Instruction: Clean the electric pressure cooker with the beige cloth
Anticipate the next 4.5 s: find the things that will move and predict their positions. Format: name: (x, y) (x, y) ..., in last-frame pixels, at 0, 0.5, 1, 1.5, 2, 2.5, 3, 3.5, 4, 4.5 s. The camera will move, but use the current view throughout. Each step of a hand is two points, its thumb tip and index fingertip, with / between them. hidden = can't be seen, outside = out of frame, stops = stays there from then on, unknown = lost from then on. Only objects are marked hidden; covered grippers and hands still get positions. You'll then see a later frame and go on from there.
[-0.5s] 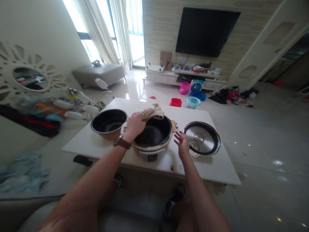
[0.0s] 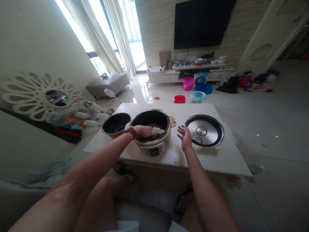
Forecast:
beige patterned cloth: (155, 132) (157, 130) (158, 129) (152, 126) (158, 130) (160, 115) (153, 132) (151, 133) (143, 128) (136, 124)

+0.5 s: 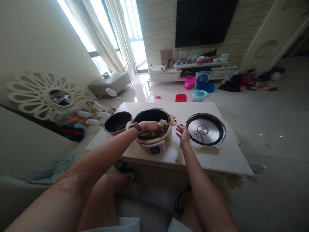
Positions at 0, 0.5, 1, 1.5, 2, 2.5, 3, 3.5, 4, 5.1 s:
beige patterned cloth: (157, 129) (159, 127) (153, 124) (159, 129) (161, 113) (154, 131) (152, 132) (144, 127) (137, 122) (157, 127)

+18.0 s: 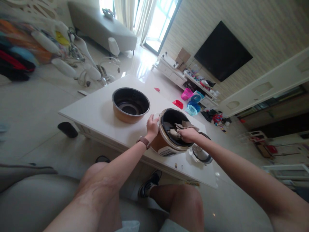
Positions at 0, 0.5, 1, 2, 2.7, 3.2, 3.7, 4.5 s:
beige patterned cloth: (181, 130) (170, 118) (169, 120) (170, 127) stops
right hand: (182, 136)/(180, 136) (168, 117)/(166, 116) (168, 129)/(164, 127) (171, 133)/(168, 134) (172, 136)/(169, 137) (172, 137)/(168, 137) (171, 136)/(169, 137) (170, 139)/(169, 138)

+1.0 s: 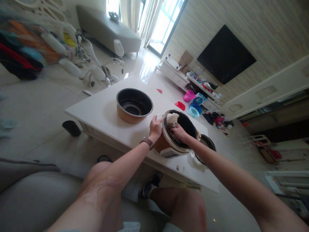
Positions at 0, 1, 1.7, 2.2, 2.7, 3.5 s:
beige patterned cloth: (172, 122) (172, 128) stops
right hand: (170, 131)/(167, 128) (174, 135)/(171, 136) (175, 138)/(171, 139) (174, 139)/(171, 139) (174, 138)/(172, 139) (173, 140)/(171, 139)

